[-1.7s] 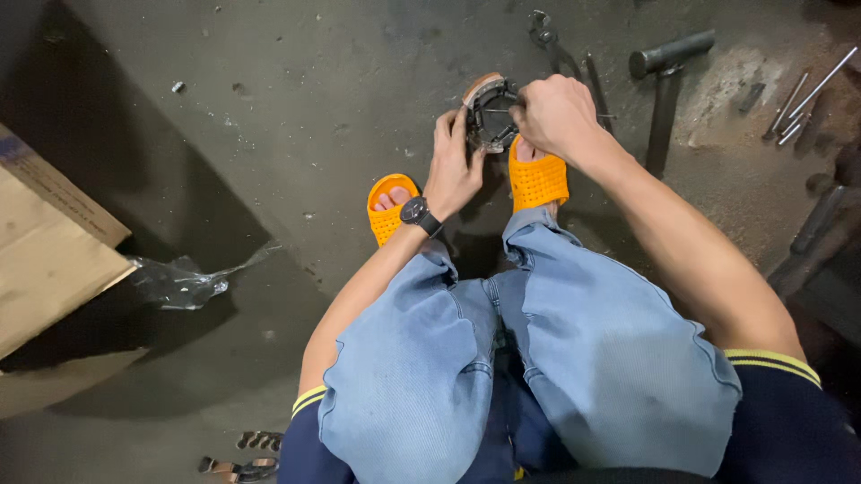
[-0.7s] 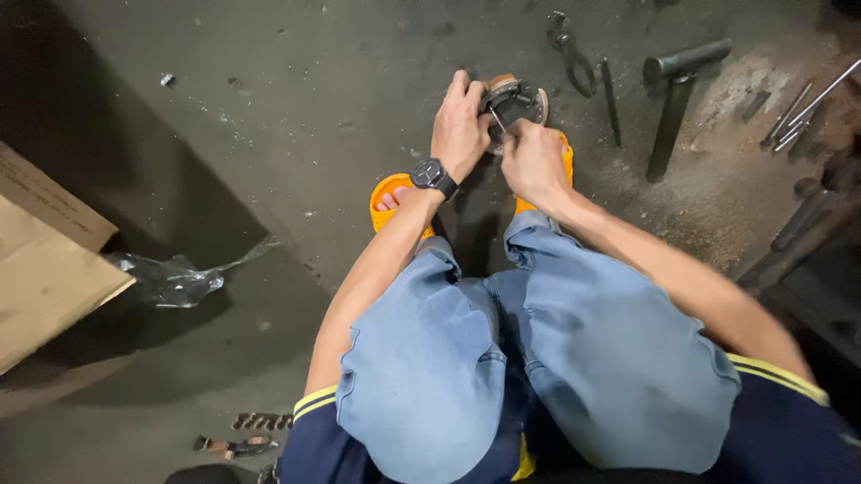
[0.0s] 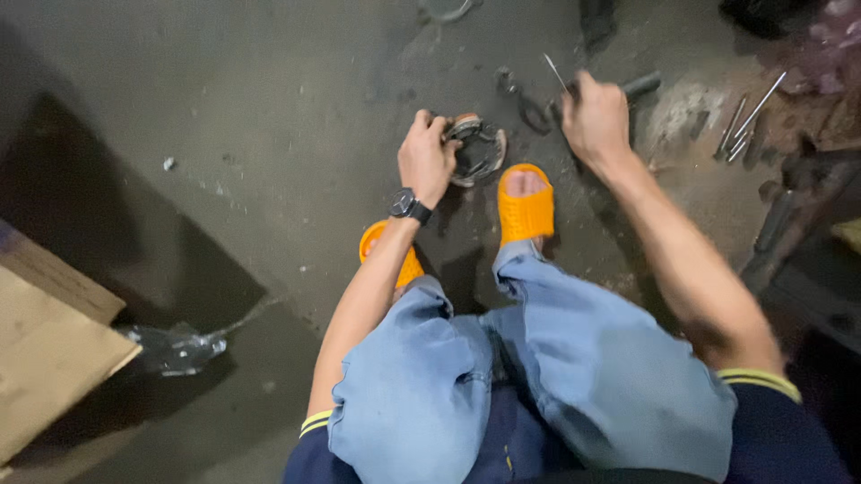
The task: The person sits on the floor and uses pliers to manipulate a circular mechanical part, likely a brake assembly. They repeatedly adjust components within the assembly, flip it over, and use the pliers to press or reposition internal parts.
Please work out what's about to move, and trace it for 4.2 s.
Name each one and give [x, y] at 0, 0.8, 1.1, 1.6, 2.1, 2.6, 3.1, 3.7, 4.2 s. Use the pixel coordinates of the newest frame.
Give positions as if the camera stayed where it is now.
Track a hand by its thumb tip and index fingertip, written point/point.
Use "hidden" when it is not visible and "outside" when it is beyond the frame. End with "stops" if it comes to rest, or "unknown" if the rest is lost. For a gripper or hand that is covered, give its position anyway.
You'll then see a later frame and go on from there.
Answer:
round clutch shoe assembly: [472, 149] [446, 105] [444, 98] [442, 96] [444, 107] [445, 108] [443, 100] [442, 94] [446, 106]
metal pliers: [521, 101] [541, 104] [538, 108] [498, 114] [497, 116] [520, 100] [514, 116] [513, 110] [507, 116]
thin metal hook rod: [570, 94] hidden hidden hidden hidden hidden hidden [569, 152] [569, 152]
left hand: [454, 140]/[447, 132] [465, 139]/[424, 78] [470, 126]/[430, 66] [470, 124]/[428, 66] [471, 108]/[426, 65] [446, 141]/[429, 62] [473, 116]/[424, 66] [472, 127]/[419, 68] [475, 107]/[421, 66]
right hand: [562, 100]/[572, 103] [548, 112]/[540, 96] [522, 91]/[516, 88] [498, 113]/[480, 105] [493, 99]/[482, 96] [524, 85]/[509, 85] [497, 101]/[483, 101] [513, 101]/[497, 96] [490, 90]/[485, 99]

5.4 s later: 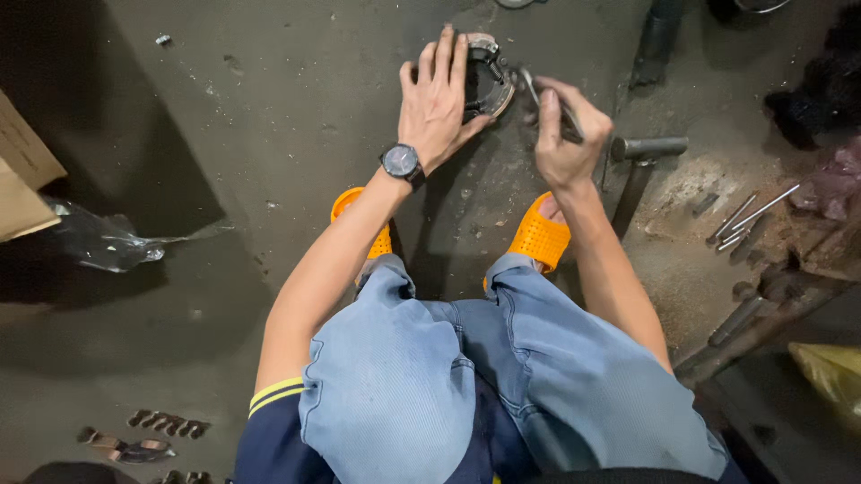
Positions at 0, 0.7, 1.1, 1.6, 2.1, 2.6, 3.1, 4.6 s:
metal pliers: [548, 104] [542, 72] [562, 87] [561, 102] [614, 36] [598, 97] [598, 97] [603, 80]
flat metal retaining ring plate: [515, 1] [515, 1] [515, 1] [515, 1] [515, 1] outside [475, 96] [475, 80]
left hand: [488, 116]/[459, 36] [489, 108]/[458, 33] [459, 130]/[479, 36] [491, 113]/[474, 30] [486, 110]/[441, 48] [467, 124]/[436, 77] [425, 94]/[422, 90] outside
right hand: [552, 95]/[539, 85] [546, 78]/[535, 56] [571, 75]/[558, 58] [563, 104]/[555, 89] [574, 32]/[607, 26] outside [501, 100]/[506, 90] [590, 117]/[602, 104]

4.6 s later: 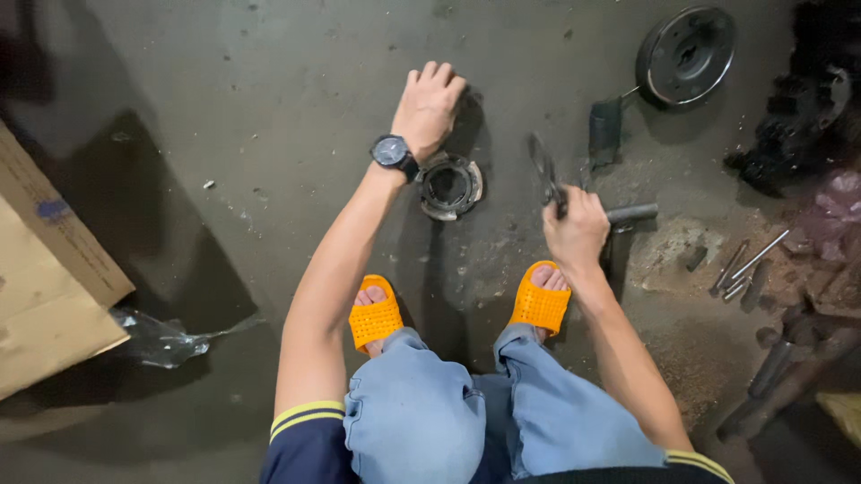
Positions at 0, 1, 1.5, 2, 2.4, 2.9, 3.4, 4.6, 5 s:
round clutch shoe assembly: [449, 186] [449, 186] [449, 186] [449, 186] [449, 186] [453, 188] [462, 196] [471, 174] [470, 173]
metal pliers: [549, 180] [452, 222] [439, 220] [441, 226] [491, 231] [489, 242] [486, 243] [488, 229] [488, 227]
flat metal retaining ring plate: [449, 184] [442, 193] [440, 201] [440, 201] [440, 201] [450, 204] [457, 216] [466, 182] [467, 182]
left hand: [443, 92]/[452, 87] [424, 185]/[419, 179] [429, 202]/[428, 201] [433, 211]/[431, 211] [394, 198]/[392, 200] [455, 222]/[461, 153] [456, 229]/[473, 161] [448, 207]/[449, 205] [469, 196]/[468, 195]
right hand: [552, 203]/[560, 192] [458, 203]/[453, 216] [445, 214]/[459, 231] [448, 216]/[457, 241] [487, 224]/[487, 225] [495, 245]/[501, 255] [482, 246]/[503, 255] [481, 229]/[496, 243] [479, 232]/[494, 243]

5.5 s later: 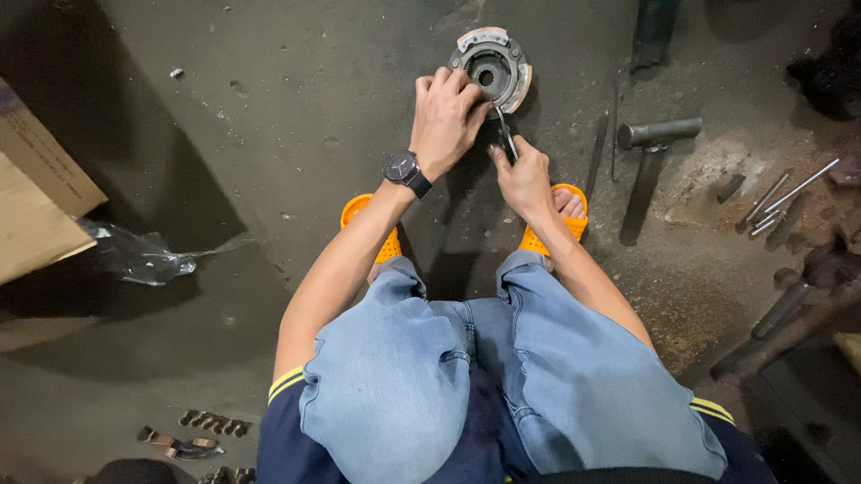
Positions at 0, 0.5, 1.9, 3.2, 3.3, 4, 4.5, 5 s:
metal pliers: [506, 136] [507, 136] [514, 127] [507, 121] [505, 119] [502, 120] [512, 133] [566, 149]
flat metal retaining ring plate: [490, 71] [488, 74] [473, 66] [475, 68] [474, 65] [478, 68] [477, 78] [488, 73]
left hand: [486, 101]/[480, 100] [488, 124]/[482, 108] [460, 110]/[472, 103] [459, 112]/[471, 102] [459, 112]/[472, 102] [462, 113]/[472, 106] [453, 115]/[457, 112] [471, 53]/[476, 37]
right hand: [493, 147]/[506, 158] [494, 148]/[505, 157] [509, 121]/[527, 128] [505, 118]/[518, 117] [506, 117]/[522, 119] [510, 127]/[520, 135] [506, 137]/[507, 126] [543, 137]/[544, 142]

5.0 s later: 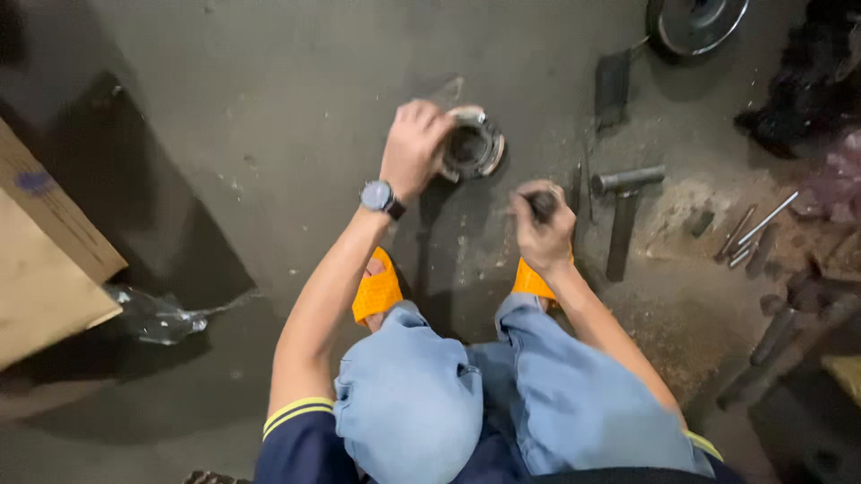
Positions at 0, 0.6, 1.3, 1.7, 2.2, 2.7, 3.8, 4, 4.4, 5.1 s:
round clutch shoe assembly: [468, 144] [473, 147] [473, 147] [473, 147] [473, 147] [473, 147] [501, 143] stops
metal pliers: [541, 204] [540, 158] [507, 136] [508, 140] [553, 164] [538, 193] [513, 200] stops
flat metal retaining ring plate: [468, 144] [472, 145] [472, 145] [472, 145] [472, 145] [472, 145] [501, 144] stops
left hand: [452, 128]/[456, 116] [484, 74]/[484, 69] [494, 124]/[494, 113] [500, 134]/[500, 128] [522, 194]/[525, 202] [441, 89]/[447, 66] [491, 182]/[493, 107] [493, 185]/[490, 108] [450, 92]/[448, 84] [442, 103]/[445, 94]
right hand: [520, 195]/[521, 199] [535, 168]/[521, 166] [507, 149]/[523, 178] [518, 154]/[515, 188] [563, 168]/[551, 200] [539, 199]/[548, 226] [507, 212]/[509, 220] [504, 207]/[515, 220] stops

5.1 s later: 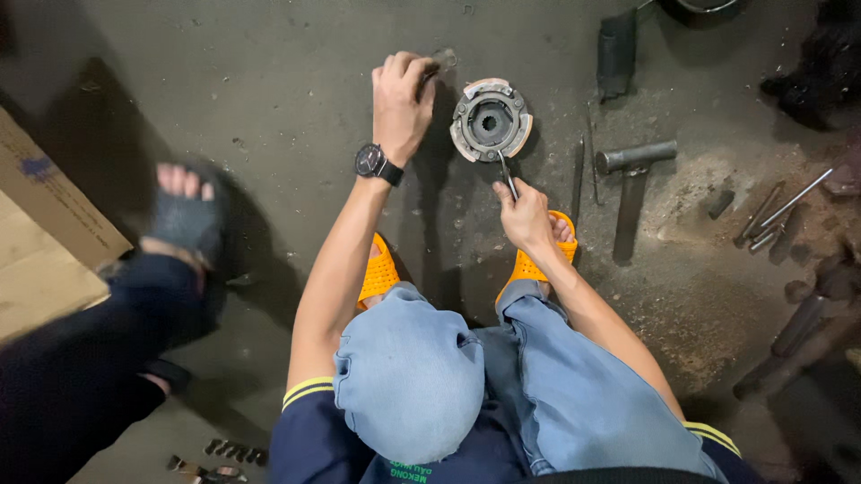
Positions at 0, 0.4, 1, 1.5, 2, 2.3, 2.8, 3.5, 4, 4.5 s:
metal pliers: [507, 176] [508, 176] [506, 176] [506, 174] [506, 173] [515, 182] [521, 177] [523, 221] stops
left hand: [430, 76]/[432, 65] [438, 64]/[446, 57] [487, 140]/[489, 136] [492, 140]/[491, 134] [486, 158]/[488, 145] [485, 151]/[489, 147] [475, 159]/[480, 150] [483, 134]/[490, 126] [489, 149]/[489, 144] [491, 150]/[486, 148]
right hand: [497, 184]/[508, 200] [498, 185]/[510, 202] [502, 186]/[510, 200] [498, 184]/[511, 200] [498, 185]/[507, 197] [509, 196]/[515, 200] [518, 167]/[532, 185] [525, 216]/[526, 233] [524, 213]/[522, 224] [524, 217]/[529, 229]

